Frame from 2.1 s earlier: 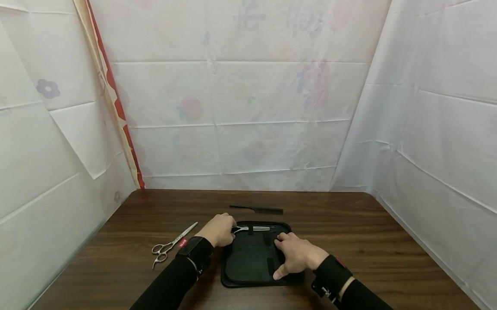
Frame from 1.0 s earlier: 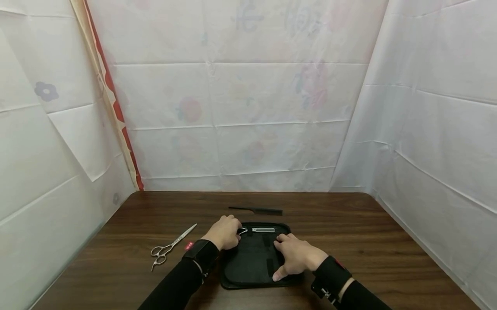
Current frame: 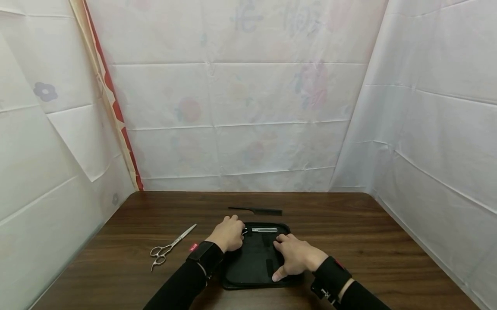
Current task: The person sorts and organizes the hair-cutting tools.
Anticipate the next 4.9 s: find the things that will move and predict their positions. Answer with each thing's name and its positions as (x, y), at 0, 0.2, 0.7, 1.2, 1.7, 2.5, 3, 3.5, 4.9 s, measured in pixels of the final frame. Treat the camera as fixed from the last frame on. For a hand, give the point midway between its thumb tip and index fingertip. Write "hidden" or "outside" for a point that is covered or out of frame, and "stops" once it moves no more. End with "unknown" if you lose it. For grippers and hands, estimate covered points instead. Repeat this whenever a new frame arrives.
left hand: (236, 236) (237, 235) (235, 235) (233, 235) (233, 235) (235, 235) (237, 235) (237, 235) (209, 241)

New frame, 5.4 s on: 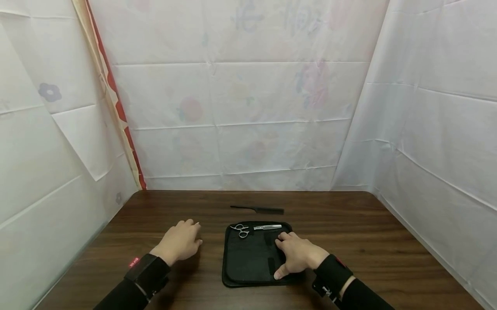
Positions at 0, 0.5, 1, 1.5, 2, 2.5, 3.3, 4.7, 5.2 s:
silver pointed hair scissors: (176, 241) (176, 241) (176, 241) (176, 242) (177, 243) (184, 241) (196, 237) (218, 218) (228, 221)
left hand: (193, 237) (173, 247) unknown

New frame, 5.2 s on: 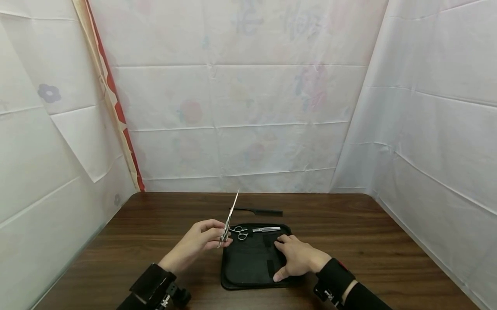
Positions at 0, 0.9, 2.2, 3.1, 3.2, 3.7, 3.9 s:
silver pointed hair scissors: (228, 223) (244, 229) (258, 238) stops
left hand: (218, 230) (235, 239) (248, 249) (251, 249) stops
right hand: (267, 261) (267, 259) (258, 222) (256, 227) stops

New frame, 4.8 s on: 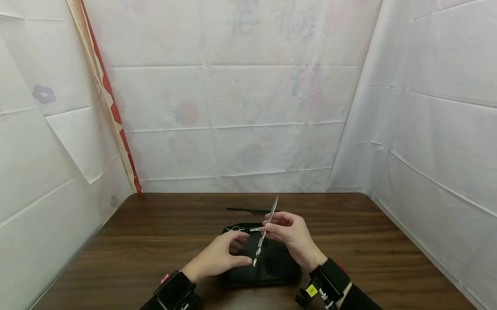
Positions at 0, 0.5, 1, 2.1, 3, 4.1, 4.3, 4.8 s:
silver pointed hair scissors: hidden (265, 236) (264, 237) (268, 228) (275, 224) (277, 225) (277, 227) (283, 230)

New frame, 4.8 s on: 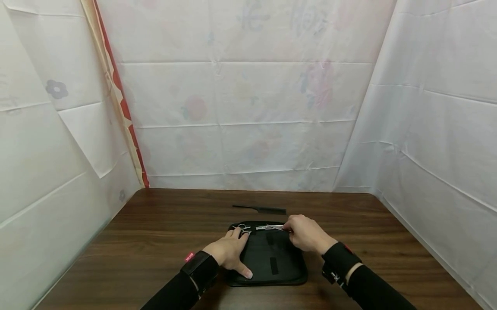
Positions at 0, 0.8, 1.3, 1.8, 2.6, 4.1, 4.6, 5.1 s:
silver pointed hair scissors: (289, 229) (294, 236) (297, 237) (295, 237) (291, 237) (282, 238) stops
right hand: (280, 232) (287, 239) (288, 240) (286, 241) (283, 241) (273, 242) (271, 242) (269, 241)

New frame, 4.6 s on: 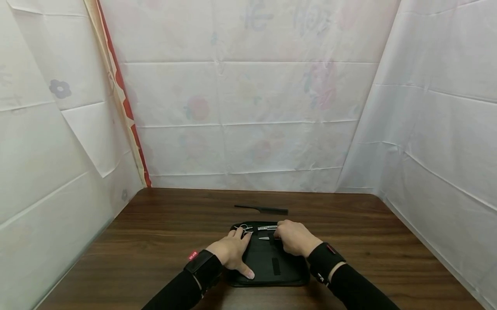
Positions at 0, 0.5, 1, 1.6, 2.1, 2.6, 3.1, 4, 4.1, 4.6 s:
right hand: (273, 242) (271, 241) (271, 240) (279, 238) (288, 241) stops

